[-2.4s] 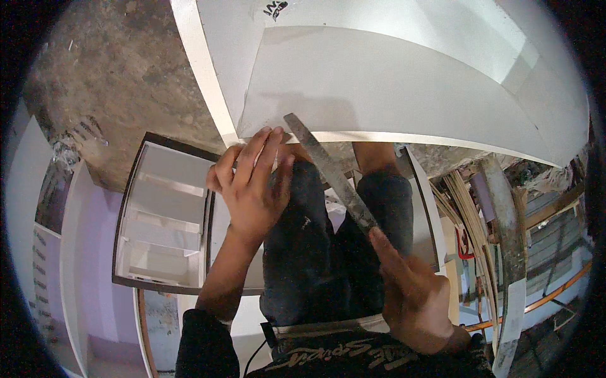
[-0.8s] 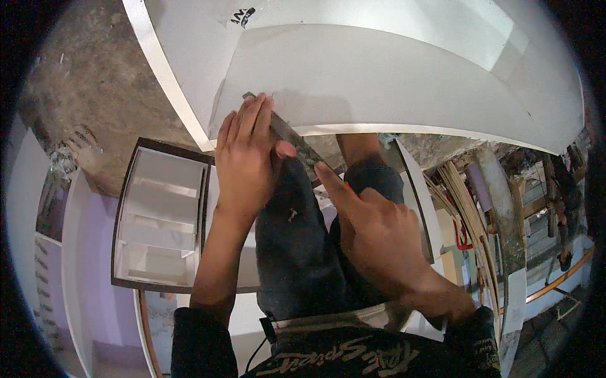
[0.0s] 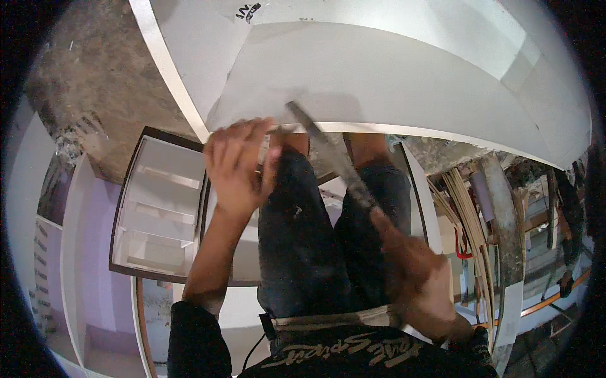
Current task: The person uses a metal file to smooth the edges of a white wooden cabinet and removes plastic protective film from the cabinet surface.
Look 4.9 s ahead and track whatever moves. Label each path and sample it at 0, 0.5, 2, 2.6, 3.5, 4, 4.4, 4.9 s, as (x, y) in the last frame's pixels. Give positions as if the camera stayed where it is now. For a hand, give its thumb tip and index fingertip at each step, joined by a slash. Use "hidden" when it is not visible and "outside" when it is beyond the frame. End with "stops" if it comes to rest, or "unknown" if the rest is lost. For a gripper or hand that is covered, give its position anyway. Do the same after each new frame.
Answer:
flat metal file with red handle: (338, 163) (298, 125) (316, 134) (328, 147) (310, 123) (315, 124) (320, 154) (365, 86)
left hand: (279, 150)/(264, 121) (221, 154)/(233, 122) (301, 134)/(291, 85) (319, 149)/(313, 101) (306, 127)/(294, 85) (316, 136)/(303, 93) (324, 166)/(312, 125) (309, 126)/(307, 112)
right hand: (391, 261)/(379, 213) (345, 200)/(325, 158) (364, 209)/(342, 170) (378, 224)/(357, 187) (361, 188)/(341, 149) (363, 194)/(343, 153) (366, 239)/(348, 198) (402, 187)/(397, 137)

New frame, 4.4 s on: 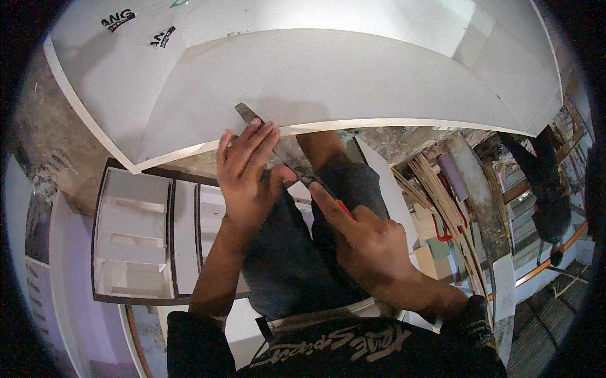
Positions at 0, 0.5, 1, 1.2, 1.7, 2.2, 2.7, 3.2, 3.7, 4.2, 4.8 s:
flat metal file with red handle: (287, 154) (321, 86) (281, 138) (288, 139) (300, 172) (312, 169) (308, 122) (309, 120) (314, 107) (324, 99) (350, 91)
left hand: (293, 165)/(277, 129) (274, 131)/(271, 117) (169, 160)/(171, 149) (160, 163)/(162, 154) (187, 143)/(188, 151) (284, 209)/(249, 159) (316, 138)/(278, 91) (324, 141)/(293, 92) (318, 121)/(302, 84) (326, 117)/(314, 82) (341, 108)/(324, 84)
right hand: (342, 226)/(318, 190) (366, 172)/(354, 128) (355, 220)/(328, 175) (357, 220)/(335, 176) (379, 252)/(353, 215) (394, 253)/(364, 213) (369, 191)/(343, 157) (371, 186)/(348, 146) (376, 166)/(353, 131) (378, 158)/(359, 119) (396, 151)/(381, 118)

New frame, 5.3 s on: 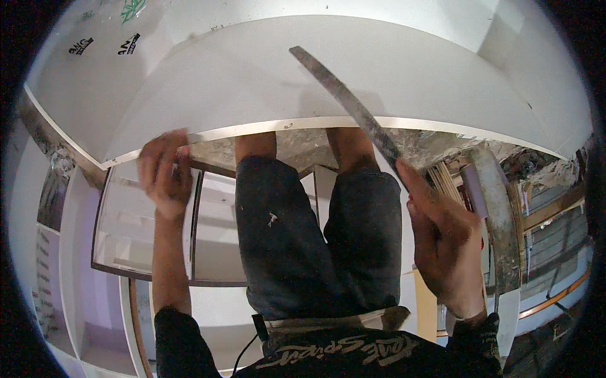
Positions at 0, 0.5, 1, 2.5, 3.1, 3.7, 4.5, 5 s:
flat metal file with red handle: (353, 106) (293, 162) (323, 149) (382, 136) (386, 116) (401, 111) (424, 139) (453, 120)
left hand: (182, 146)/(179, 133) (312, 178)/(273, 104) (336, 178)/(312, 99) (385, 152)/(367, 102) (384, 132)/(372, 88) (393, 128)/(389, 87) (432, 161)/(413, 113) (409, 145)/(405, 115)
right hand: (419, 207)/(406, 169) (367, 254)/(332, 212) (377, 232)/(357, 191) (427, 206)/(414, 174) (428, 180)/(419, 140) (437, 175)/(430, 140) (457, 207)/(449, 175) (479, 194)/(475, 165)

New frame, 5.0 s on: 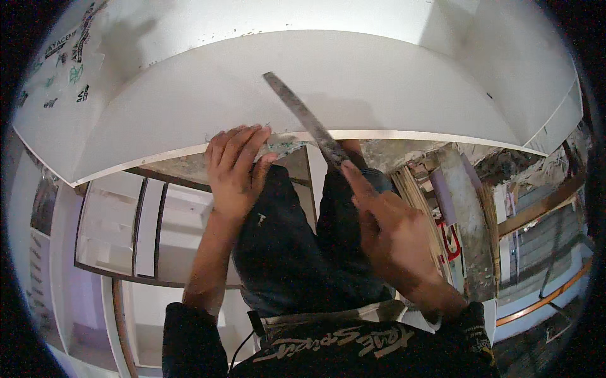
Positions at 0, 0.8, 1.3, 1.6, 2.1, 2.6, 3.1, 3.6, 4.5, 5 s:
flat metal file with red handle: (311, 123) (307, 138) (308, 127) (319, 126) (327, 123) (348, 127) (368, 129) (393, 131) (427, 127) (460, 92)
left hand: (277, 156)/(265, 127) (319, 156)/(297, 104) (316, 139)/(295, 101) (318, 133)/(305, 98) (324, 132)/(312, 98) (342, 137)/(335, 100) (362, 138)/(354, 106) (388, 143)/(381, 108) (388, 133)/(394, 120) (402, 136)/(415, 128)
right hand: (363, 206)/(348, 171) (359, 205)/(340, 171) (360, 182)/(343, 145) (372, 179)/(356, 153) (379, 179)/(365, 143) (399, 182)/(385, 156) (412, 182)/(400, 153) (432, 187)/(422, 158) (459, 174)/(453, 150) (482, 152)/(478, 129)

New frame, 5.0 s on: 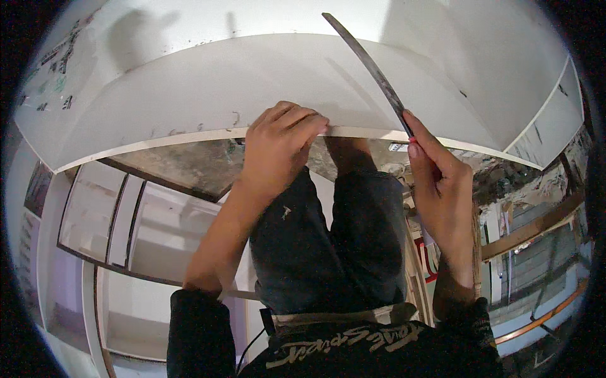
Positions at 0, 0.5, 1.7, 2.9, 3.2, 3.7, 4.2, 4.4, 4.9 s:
flat metal file with red handle: (377, 74) (360, 55) (228, 124) (407, 137) (322, 159) (310, 155) (255, 167) (227, 171) (309, 168)
left hand: (313, 136)/(323, 124) (245, 138)/(249, 128) (172, 181)/(157, 164) (358, 169)/(355, 133) (285, 158)/(284, 133) (210, 150)/(209, 134) (207, 163)/(195, 127) (233, 174)/(218, 127) (315, 186)/(300, 128)
right hand: (415, 148)/(411, 119) (396, 134)/(395, 105) (273, 213)/(260, 169) (421, 228)/(425, 197) (372, 253)/(361, 213) (363, 256)/(348, 213) (320, 267)/(296, 216) (287, 257)/(262, 203) (359, 253)/(341, 213)

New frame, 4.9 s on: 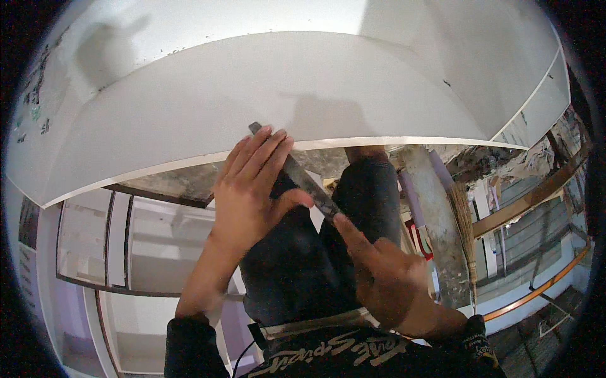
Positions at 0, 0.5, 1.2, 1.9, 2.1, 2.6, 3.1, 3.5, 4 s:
flat metal file with red handle: (301, 177) (340, 161) (350, 138) (375, 143) (380, 143) (387, 140) (408, 148) (413, 157) (425, 154)
left hand: (309, 193)/(288, 136) (334, 169)/(324, 126) (350, 155)/(334, 109) (370, 158)/(362, 115) (372, 155)/(370, 115) (381, 151)/(374, 112) (412, 169)/(385, 112) (416, 174)/(395, 118) (429, 174)/(409, 122)
right hand: (358, 253)/(338, 218) (386, 228)/(372, 197) (395, 192)/(383, 163) (414, 202)/(402, 173) (420, 195)/(409, 169) (426, 189)/(412, 164) (440, 203)/(434, 176) (445, 208)/(437, 183) (453, 205)/(444, 183)

